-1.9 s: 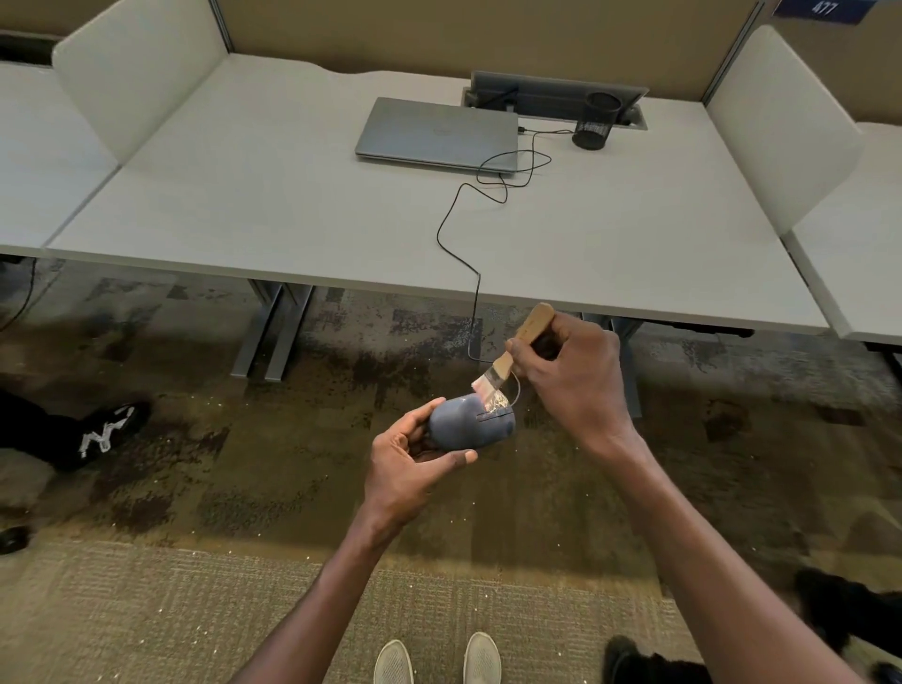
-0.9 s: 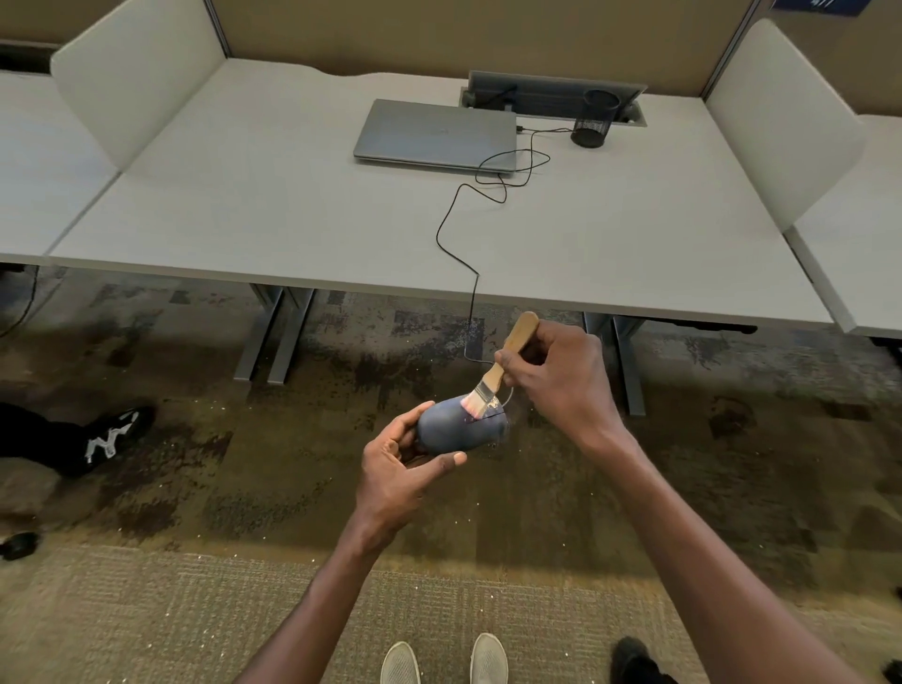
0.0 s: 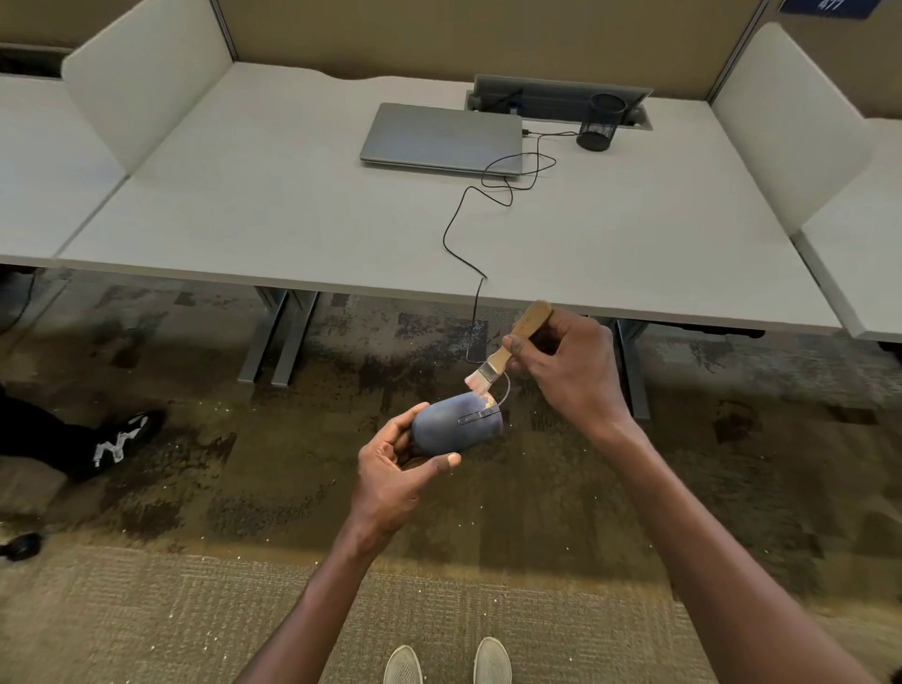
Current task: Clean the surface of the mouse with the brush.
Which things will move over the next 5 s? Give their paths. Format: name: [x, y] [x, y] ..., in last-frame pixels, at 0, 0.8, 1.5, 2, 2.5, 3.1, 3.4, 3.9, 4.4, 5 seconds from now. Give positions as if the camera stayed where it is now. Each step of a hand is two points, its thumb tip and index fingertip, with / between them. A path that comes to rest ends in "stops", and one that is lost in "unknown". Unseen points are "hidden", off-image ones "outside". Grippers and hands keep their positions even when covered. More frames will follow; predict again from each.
dark gray wired mouse: [457, 423] [457, 428] [454, 431] [453, 427] [454, 427] [459, 427] [468, 427] [479, 435] [464, 431] [457, 422]
small wooden-handled brush: [507, 350] [513, 356] [502, 357] [509, 361] [520, 366] [545, 358] [531, 365] [491, 357] [545, 356] [530, 364]
left hand: [456, 465]/[429, 410] [456, 466]/[428, 413] [450, 474]/[424, 419] [449, 472]/[423, 417] [449, 475]/[423, 420] [457, 476]/[430, 421] [465, 476]/[437, 418] [476, 486]/[451, 424] [462, 480]/[436, 420] [455, 473]/[427, 416]
right hand: [509, 336]/[513, 340] [511, 343]/[517, 344] [501, 350]/[502, 346] [526, 356]/[512, 355] [518, 357]/[521, 354] [546, 348]/[549, 349] [532, 350]/[537, 350] [486, 336]/[495, 342] [543, 338]/[549, 346] [531, 349]/[540, 346]

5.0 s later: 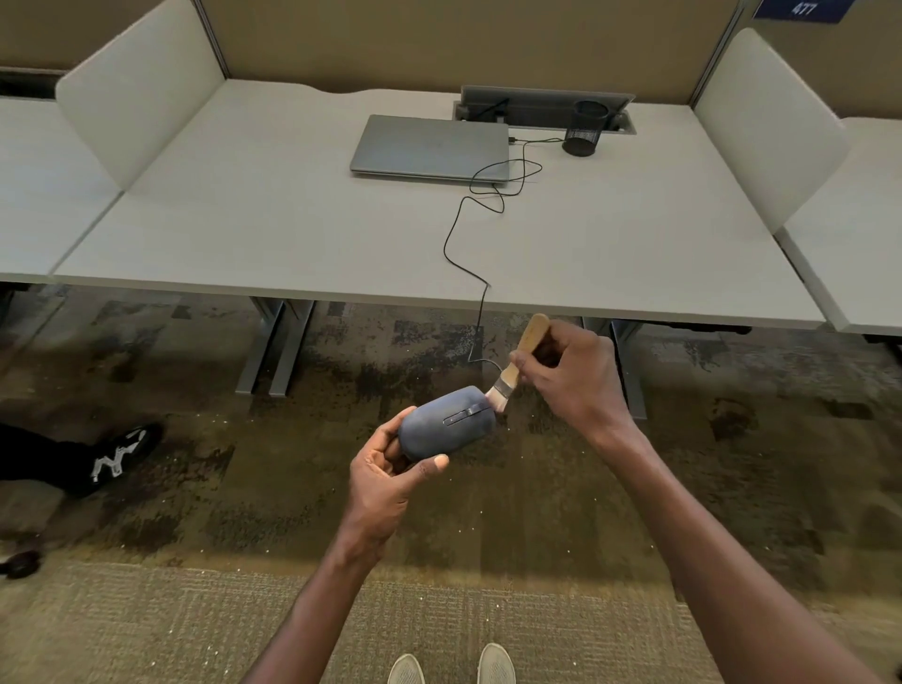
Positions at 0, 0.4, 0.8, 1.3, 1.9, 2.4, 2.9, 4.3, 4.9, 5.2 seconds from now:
small wooden-handled brush: [516, 364] [517, 350] [520, 358] [500, 366] [481, 367] [435, 365] [504, 338] [482, 370] [511, 357] [513, 357]
left hand: [445, 473]/[418, 418] [442, 470]/[416, 416] [441, 468]/[414, 415] [442, 465]/[413, 414] [448, 456]/[413, 407] [456, 462]/[427, 413] [450, 462]/[418, 410] [441, 458]/[407, 411] stops
right hand: [516, 349]/[525, 346] [521, 336]/[528, 337] [524, 344]/[531, 343] [524, 365]/[503, 358] [476, 358]/[486, 361] [433, 344]/[444, 352] [504, 318]/[511, 330] [480, 358]/[492, 356] [512, 343]/[523, 341] [511, 346]/[521, 344]

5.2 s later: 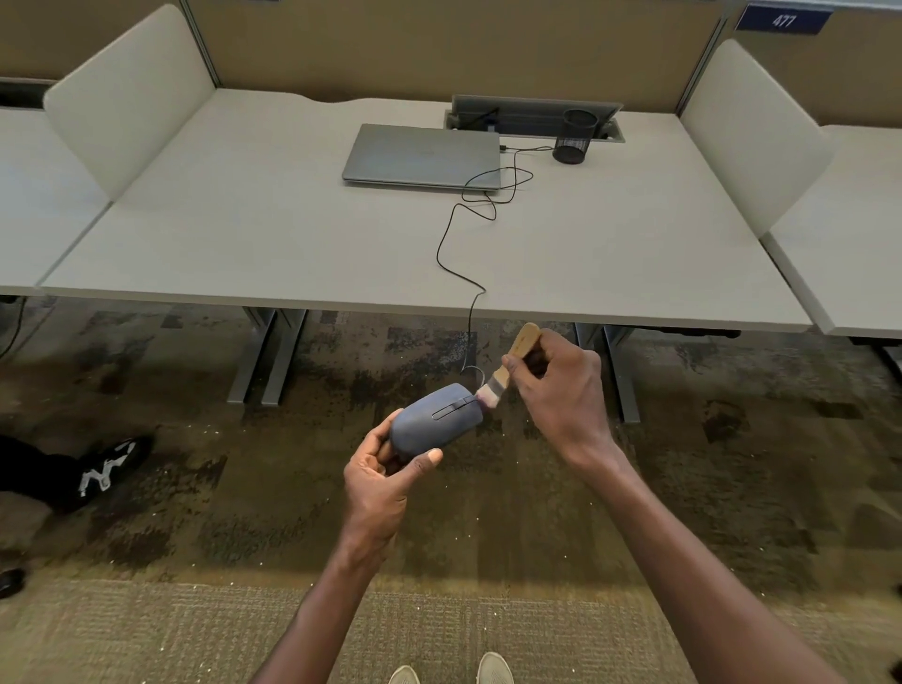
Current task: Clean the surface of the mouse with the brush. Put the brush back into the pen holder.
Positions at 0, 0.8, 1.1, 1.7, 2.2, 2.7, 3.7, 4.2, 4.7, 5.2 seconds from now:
dark gray wired mouse: [435, 419] [434, 413] [435, 406] [436, 356] [503, 260] [533, 194] [554, 145] [563, 146] [566, 150] [572, 148]
small wooden-handled brush: [509, 365] [527, 377] [543, 361] [555, 326] [591, 233] [605, 175] [611, 86] [583, 106] [571, 130] [574, 133]
left hand: [437, 464]/[403, 417] [437, 454]/[401, 411] [439, 448]/[406, 404] [441, 397]/[407, 359] [517, 300]/[469, 281] [545, 230]/[504, 218] [565, 182]/[532, 172] [578, 174]/[540, 177] [585, 177]/[545, 182] [588, 173]/[548, 179]
right hand: [506, 354]/[516, 352] [530, 371]/[535, 366] [546, 354]/[553, 353] [561, 316]/[570, 314] [597, 220]/[603, 220] [612, 164]/[617, 165] [626, 73]/[632, 48] [600, 88]/[595, 78] [583, 109]/[582, 97] [586, 108]/[592, 99]

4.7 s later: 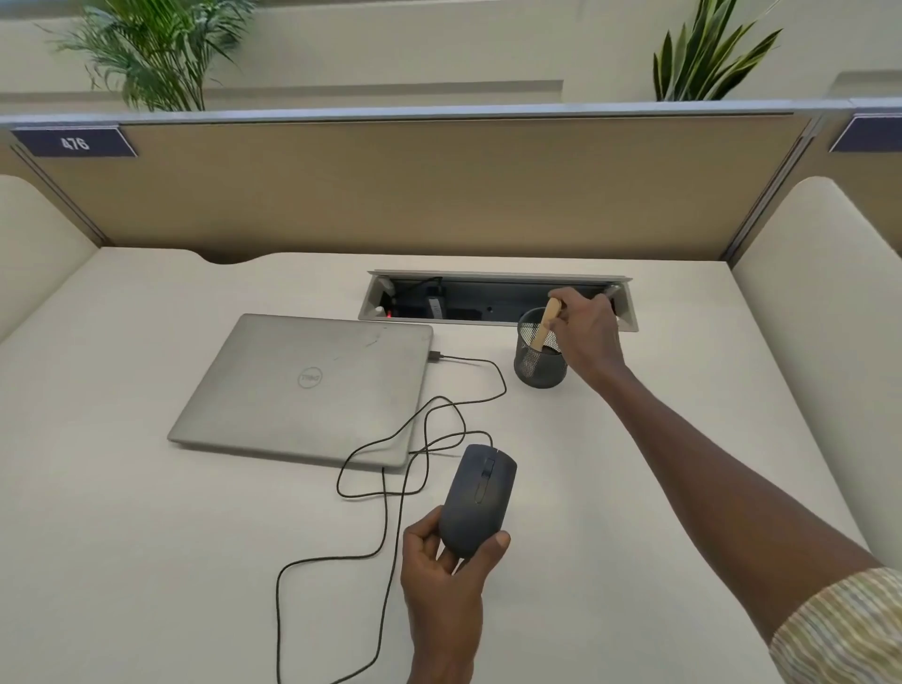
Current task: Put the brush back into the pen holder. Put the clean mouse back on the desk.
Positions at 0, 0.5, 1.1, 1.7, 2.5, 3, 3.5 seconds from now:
dark gray wired mouse: [478, 499] [488, 496] [473, 525] [469, 606] [477, 600] [474, 604] [470, 621]
left hand: [515, 557]/[455, 513] [523, 548]/[463, 508] [507, 566]/[450, 527] [436, 596]/[469, 617] [450, 605]/[460, 619] [445, 606]/[471, 605] [411, 539]/[429, 517]
right hand: [552, 319]/[552, 294] [559, 314]/[572, 292] [512, 499]/[512, 480] [506, 570]/[491, 558] [511, 573]/[512, 606] [509, 573]/[507, 607] [530, 527]/[551, 492]

